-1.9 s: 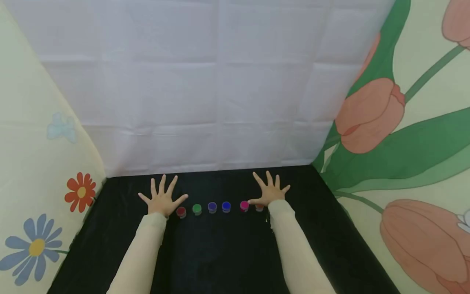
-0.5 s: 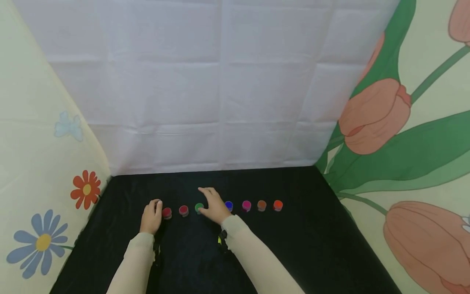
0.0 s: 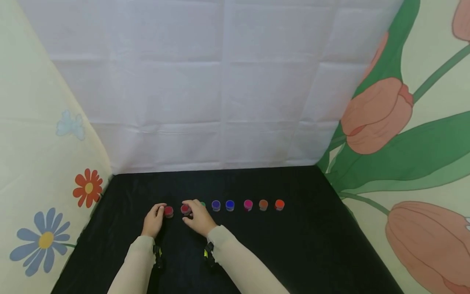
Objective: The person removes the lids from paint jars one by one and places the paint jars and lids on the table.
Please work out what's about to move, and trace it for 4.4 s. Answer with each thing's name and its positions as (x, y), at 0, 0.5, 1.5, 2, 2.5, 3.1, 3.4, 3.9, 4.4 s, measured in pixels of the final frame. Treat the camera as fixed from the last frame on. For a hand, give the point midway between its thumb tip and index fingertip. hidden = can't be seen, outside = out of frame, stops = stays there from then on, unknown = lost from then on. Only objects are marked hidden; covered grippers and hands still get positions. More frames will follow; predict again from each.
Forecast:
small jar of red paint: (169, 212) (169, 213) (174, 224) (179, 228) (185, 232) (193, 232) stops
round red paint jar lid: (169, 210) (169, 210) (174, 221) (179, 226) (185, 230) (193, 230) stops
left hand: (173, 206) (174, 208) (180, 218) (186, 223) (193, 227) (200, 228) (201, 232) stops
right hand: (192, 211) (185, 221) (187, 225) (192, 229) (198, 233) (205, 233) stops

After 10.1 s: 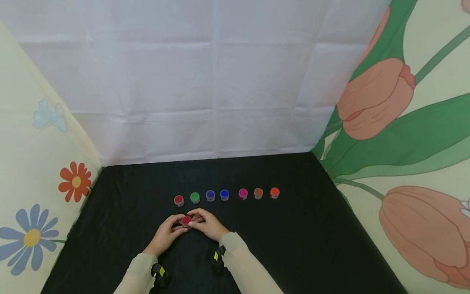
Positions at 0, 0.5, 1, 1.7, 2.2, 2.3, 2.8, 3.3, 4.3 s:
small jar of red paint: (187, 222) (186, 222) (186, 222) (186, 223) (186, 222) (186, 222) (187, 224) (176, 216) (166, 204)
round red paint jar lid: (187, 220) (186, 220) (186, 220) (186, 219) (187, 218) (187, 217) (190, 215) (191, 218) (166, 236)
left hand: (196, 224) (196, 224) (196, 224) (196, 224) (196, 224) (196, 223) (196, 224) (185, 217) (174, 205)
right hand: (197, 220) (197, 221) (197, 220) (197, 220) (197, 218) (197, 218) (201, 215) (200, 220) (171, 238)

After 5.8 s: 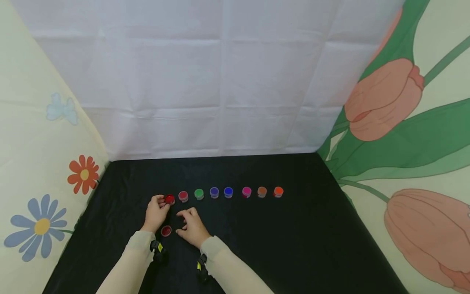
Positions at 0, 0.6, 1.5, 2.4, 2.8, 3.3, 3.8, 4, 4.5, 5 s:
small lidded jar of crimson paint: (183, 196) (183, 196) (185, 198) (189, 212) stops
left hand: (174, 201) (186, 205) (189, 202) (196, 215) stops
right hand: (186, 224) (201, 209) (200, 204) (204, 215) (202, 212) stops

